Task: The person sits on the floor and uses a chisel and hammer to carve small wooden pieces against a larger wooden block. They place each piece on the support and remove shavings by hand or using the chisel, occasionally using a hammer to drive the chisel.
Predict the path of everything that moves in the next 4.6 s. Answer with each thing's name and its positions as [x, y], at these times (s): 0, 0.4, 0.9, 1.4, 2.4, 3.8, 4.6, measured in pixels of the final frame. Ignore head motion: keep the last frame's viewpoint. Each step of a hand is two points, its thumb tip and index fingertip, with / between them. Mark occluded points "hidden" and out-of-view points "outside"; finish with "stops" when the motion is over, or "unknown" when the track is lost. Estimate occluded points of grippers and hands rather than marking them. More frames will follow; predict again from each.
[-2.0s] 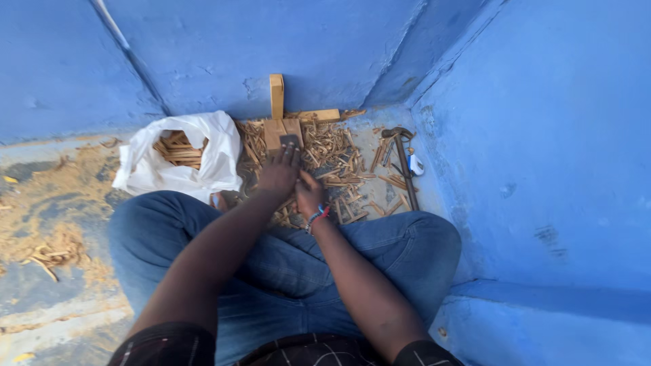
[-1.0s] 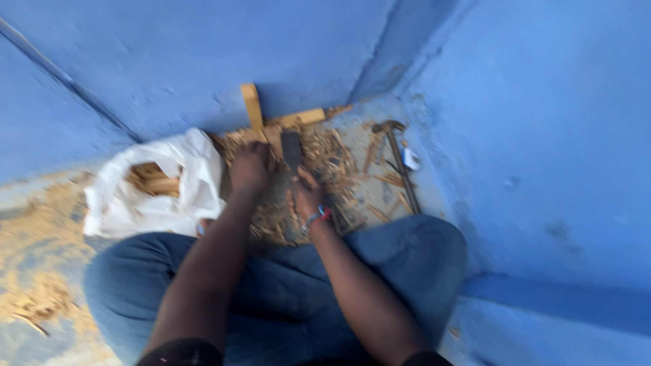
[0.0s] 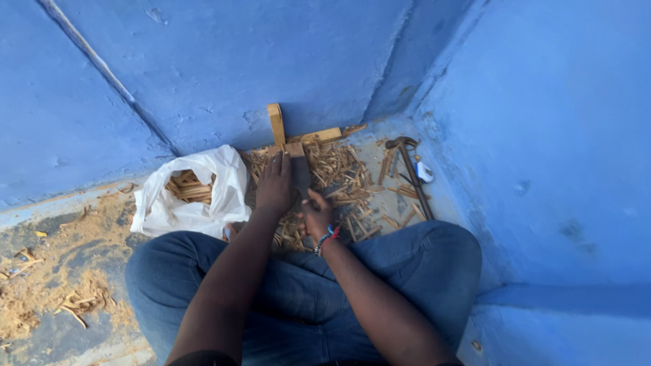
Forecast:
wide flat metal chisel: [302, 186] [302, 200] [300, 190] [297, 190] [290, 182] [305, 168] [313, 185]
left hand: [295, 188]/[286, 154] [299, 191]/[296, 170] [297, 181]/[295, 163] [294, 184]/[292, 165] [287, 183]/[287, 166] [288, 179]/[275, 144] [289, 182]/[292, 173]
right hand: [304, 201]/[307, 190] [302, 213]/[303, 202] [301, 203]/[301, 196] [299, 198]/[299, 192] [293, 197]/[293, 192] [305, 183]/[308, 173] [310, 198]/[312, 191]

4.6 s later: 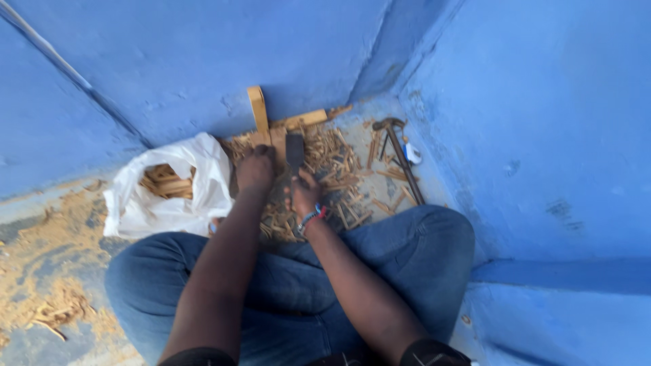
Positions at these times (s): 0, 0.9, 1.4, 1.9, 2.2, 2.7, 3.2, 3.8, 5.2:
wide flat metal chisel: [295, 165] [290, 171] [290, 174] [293, 178] [293, 178] [285, 176] [281, 171] [280, 172] [289, 190]
left hand: [271, 162]/[273, 153] [271, 164]/[272, 160] [272, 164]/[273, 162] [262, 154]/[261, 130] [272, 171]/[264, 136] [276, 165]/[272, 145] [273, 161]/[270, 140] [271, 161]/[270, 144] [283, 174]/[279, 154]
right hand: [293, 178]/[294, 171] [291, 187]/[289, 181] [289, 190]/[293, 180] [293, 192]/[300, 179] [292, 196]/[300, 179] [285, 195]/[287, 180] [280, 189]/[282, 175] [279, 183]/[280, 170] [288, 200]/[289, 187]

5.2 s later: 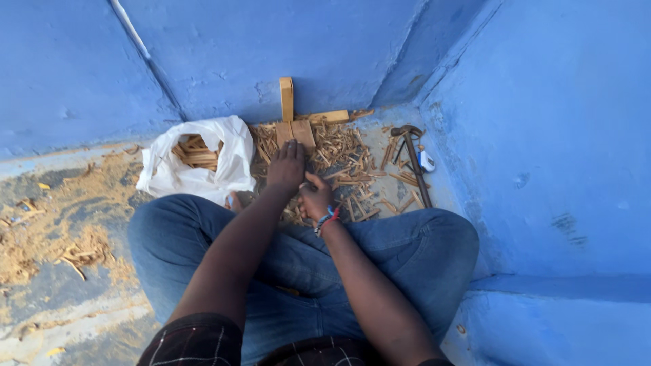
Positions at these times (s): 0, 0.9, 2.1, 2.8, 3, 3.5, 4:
wide flat metal chisel: [303, 177] [296, 157] [306, 174] [299, 165] [296, 157] [309, 146] [318, 165]
left hand: [300, 162]/[298, 143] [291, 144]/[289, 126] [304, 160]/[302, 140] [296, 149]/[295, 130] [293, 147]/[292, 128] [283, 144]/[273, 136] [289, 148]/[292, 145]
right hand: [301, 185]/[304, 174] [294, 168]/[297, 160] [305, 182]/[305, 172] [299, 170]/[300, 162] [296, 165]/[298, 158] [306, 163]/[312, 153] [317, 175]/[321, 166]

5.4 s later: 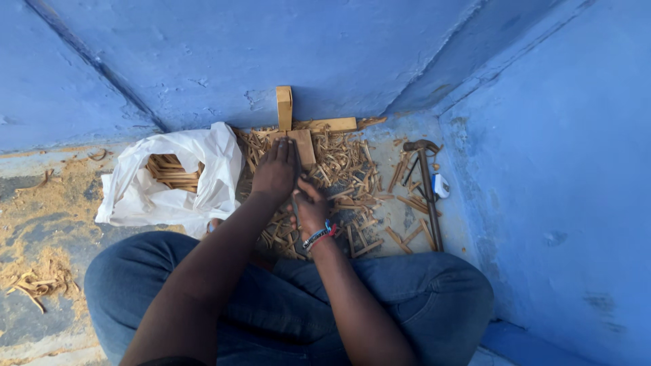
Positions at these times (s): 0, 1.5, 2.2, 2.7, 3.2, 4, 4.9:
wide flat metal chisel: [296, 180] [316, 185] [313, 187] [306, 194] [302, 187] [303, 176] [328, 168]
thin wooden stick: [286, 135] [287, 143] [297, 144] [295, 140] [293, 138] [295, 140] [302, 150]
left hand: [289, 165]/[289, 141] [291, 163]/[290, 161] [296, 166]/[299, 152] [293, 167]/[299, 147] [295, 173]/[296, 149] [294, 164]/[294, 147] [299, 165]/[293, 157]
right hand: [295, 191]/[296, 179] [315, 203]/[320, 188] [314, 204]/[318, 190] [309, 211]/[312, 197] [304, 205]/[305, 193] [301, 189]/[302, 177] [321, 192]/[331, 177]

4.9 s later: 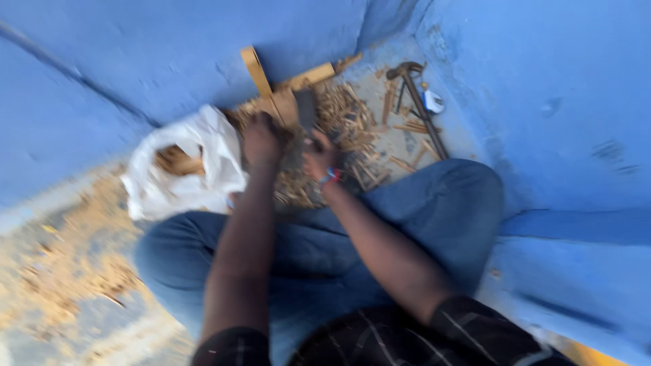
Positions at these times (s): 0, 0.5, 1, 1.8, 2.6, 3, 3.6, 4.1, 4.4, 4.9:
wide flat metal chisel: [307, 123] [314, 122] [308, 128] [305, 125] [302, 130] [296, 139] [291, 151] [289, 142] [287, 137] [284, 127]
thin wooden stick: [277, 112] [269, 103] [292, 123] [265, 109] [269, 111] [267, 109] [270, 108] stops
left hand: [278, 127]/[270, 121] [274, 111]/[270, 97] [293, 125]/[288, 102] [267, 128]/[266, 125] [269, 133]/[271, 128] [271, 131]/[272, 119] [276, 129]/[277, 117] [271, 121]/[272, 111] [275, 129]/[272, 111] [279, 138]/[278, 127]
right hand: [308, 147]/[313, 131] [310, 143]/[316, 133] [308, 144]/[311, 134] [304, 143]/[307, 132] [302, 147]/[305, 136] [300, 159]/[302, 147] [297, 166]/[297, 156] [294, 158]/[294, 150] [289, 145]/[288, 137] [288, 141]/[285, 136]

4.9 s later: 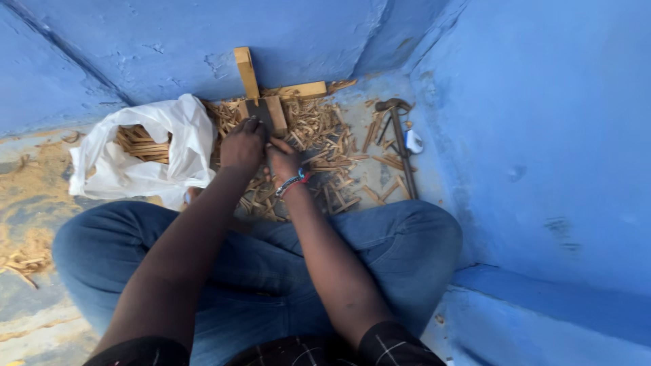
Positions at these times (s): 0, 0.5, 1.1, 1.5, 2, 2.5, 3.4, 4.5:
wide flat metal chisel: [264, 129] [281, 111] [347, 123] [343, 134] [346, 129] [400, 125] [400, 123] [347, 138]
thin wooden stick: [256, 103] [256, 103] [221, 122] [196, 136] [166, 153] hidden hidden hidden
left hand: [257, 138]/[259, 128] [249, 130]/[235, 96] [244, 127]/[245, 124] [262, 121]/[262, 104] [156, 151]/[173, 149] [175, 114]/[170, 117] [322, 177]/[327, 169] [306, 178]/[313, 169]
right hand: [265, 144]/[263, 138] [278, 131]/[283, 120] [343, 148]/[353, 127] [339, 148]/[345, 135] [345, 149]/[348, 138] [393, 145]/[402, 134] [395, 139]/[400, 128] [345, 153]/[349, 146]

